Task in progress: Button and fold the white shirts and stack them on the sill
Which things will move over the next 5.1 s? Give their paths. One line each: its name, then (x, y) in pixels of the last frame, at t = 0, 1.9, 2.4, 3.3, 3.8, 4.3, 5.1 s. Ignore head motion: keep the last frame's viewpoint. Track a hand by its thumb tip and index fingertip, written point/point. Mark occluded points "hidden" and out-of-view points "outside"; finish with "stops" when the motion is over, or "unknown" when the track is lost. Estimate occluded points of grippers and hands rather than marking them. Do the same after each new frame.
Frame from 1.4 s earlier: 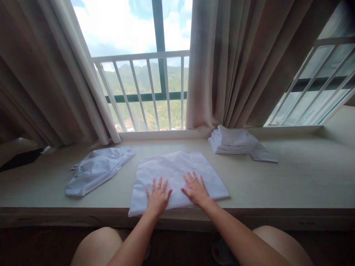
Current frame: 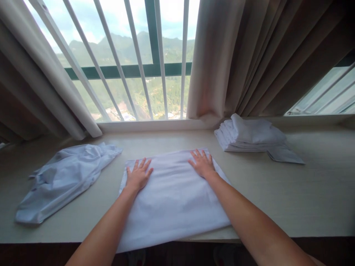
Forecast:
white shirt, folded: (172, 198) (180, 217) (200, 194) (207, 183) (207, 194) (207, 195) (204, 192)
left hand: (152, 168)/(152, 160) (119, 222)/(113, 230) (204, 153)/(194, 147) (248, 225)/(228, 194) (192, 245)/(202, 214) (188, 247)/(196, 212) (179, 238)/(198, 214)
right hand: (190, 160)/(192, 151) outside (248, 207)/(214, 187) (284, 208)/(285, 197) (252, 206)/(251, 210) (253, 221)/(252, 230) (262, 250)/(261, 254)

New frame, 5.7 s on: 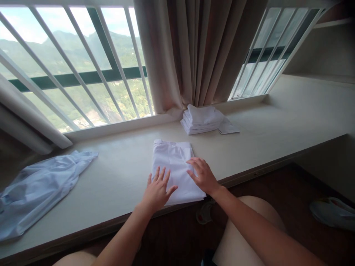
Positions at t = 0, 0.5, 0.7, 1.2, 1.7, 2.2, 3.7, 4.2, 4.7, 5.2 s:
white shirt, folded: (176, 171) (176, 171) (176, 171) (176, 171) (176, 171) (143, 184) (146, 177) stops
left hand: (173, 188)/(169, 172) (163, 180)/(158, 168) (153, 183)/(147, 171) (150, 185)/(143, 171) (148, 211)/(144, 185) (118, 225)/(131, 210) (122, 175)/(123, 185) (124, 174)/(116, 176) (138, 174)/(136, 166) (139, 171)/(135, 162)
right hand: (189, 173)/(187, 164) (161, 168)/(158, 157) (133, 171)/(127, 164) (128, 165)/(124, 160) (125, 166)/(121, 160) (168, 218)/(154, 194) (157, 155)/(159, 161) (159, 157)/(163, 152) (143, 173)/(147, 162) (144, 171)/(147, 159)

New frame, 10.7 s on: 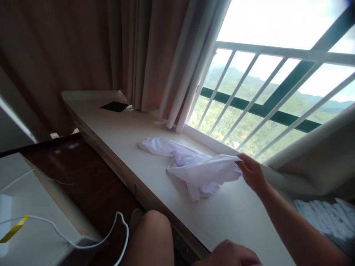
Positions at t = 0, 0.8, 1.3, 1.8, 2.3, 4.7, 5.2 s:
white short-sleeved shirt, crumpled: (197, 167) outside outside outside outside (260, 234) (260, 234)
left hand: outside outside (201, 223)/(199, 198) (249, 261)/(248, 254) (226, 185)/(218, 181) unknown
right hand: (235, 160)/(233, 161) outside outside outside outside outside outside

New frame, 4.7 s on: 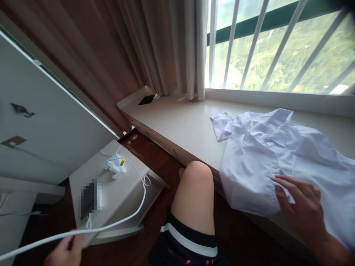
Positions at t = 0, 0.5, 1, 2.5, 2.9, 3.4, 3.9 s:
white short-sleeved shirt, crumpled: (280, 159) (280, 159) (280, 159) (286, 145) (283, 152) (293, 143) (296, 129)
right hand: (275, 188)/(270, 179) (226, 222)/(215, 216) unknown

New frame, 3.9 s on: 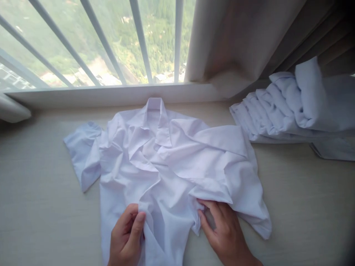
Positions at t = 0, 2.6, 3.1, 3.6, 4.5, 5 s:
white short-sleeved shirt, crumpled: (169, 174) outside outside outside (164, 199) (163, 218)

